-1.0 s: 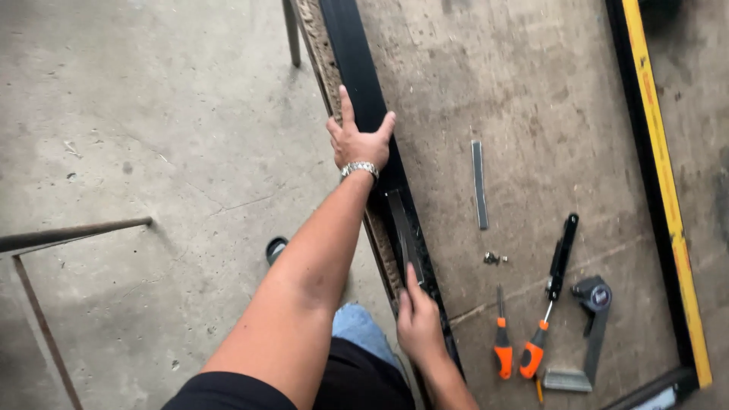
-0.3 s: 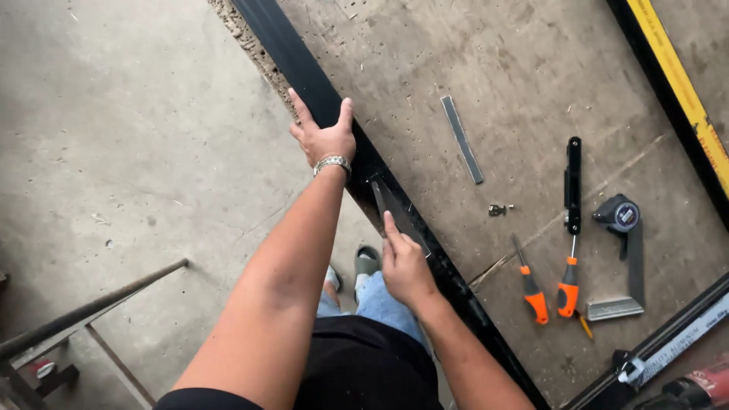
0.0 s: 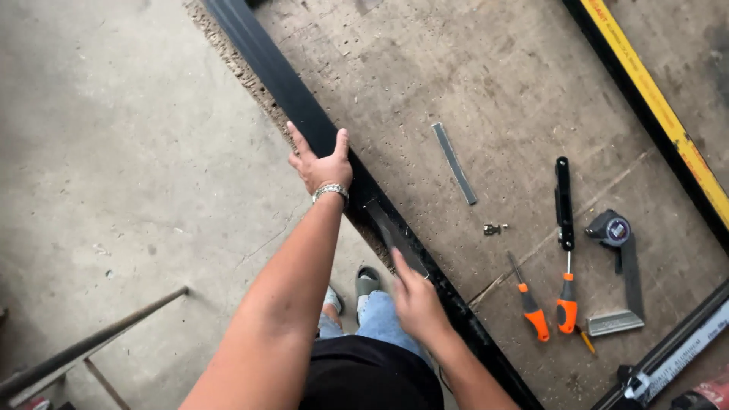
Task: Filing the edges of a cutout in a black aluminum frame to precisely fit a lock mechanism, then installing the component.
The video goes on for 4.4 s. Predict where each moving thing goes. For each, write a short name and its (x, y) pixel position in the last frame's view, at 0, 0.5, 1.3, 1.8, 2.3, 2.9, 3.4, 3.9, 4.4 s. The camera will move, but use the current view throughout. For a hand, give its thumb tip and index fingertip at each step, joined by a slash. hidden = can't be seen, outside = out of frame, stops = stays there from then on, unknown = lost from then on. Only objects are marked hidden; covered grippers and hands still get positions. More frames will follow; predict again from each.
flat metal file: (386, 235) (374, 234) (521, 188) stops
black lock mechanism: (564, 203) (564, 203) (568, 200) (389, 225) (392, 235) (413, 230) (408, 235) (392, 230) (397, 249)
left hand: (347, 133)/(289, 124) (346, 128)/(288, 123) (255, 285)/(242, 268) (347, 194)/(365, 174) (363, 203)/(374, 196) (407, 212)/(418, 189) (396, 225)/(408, 207) (371, 212)/(381, 199) (366, 214)/(376, 203)
right hand: (396, 281)/(393, 251) (393, 280)/(388, 251) (567, 225)/(569, 217) (401, 271)/(410, 248) (415, 279)/(420, 260) (408, 263)/(417, 242) (407, 271)/(416, 253) (403, 268)/(410, 255) (415, 295)/(431, 277)

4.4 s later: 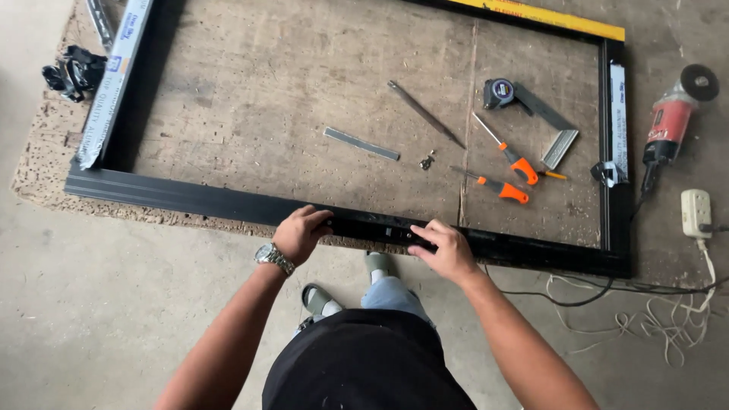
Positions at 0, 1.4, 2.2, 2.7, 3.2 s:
black lock mechanism: (374, 231) (381, 237) (314, 229) hidden hidden
left hand: (331, 228)/(331, 215) (327, 222)/(328, 205) (315, 231)/(323, 218) (321, 224)/(325, 217) unknown
right hand: (413, 249)/(412, 228) (418, 256)/(419, 236) (326, 235)/(324, 219) (330, 219)/(325, 202) (322, 212)/(325, 205)

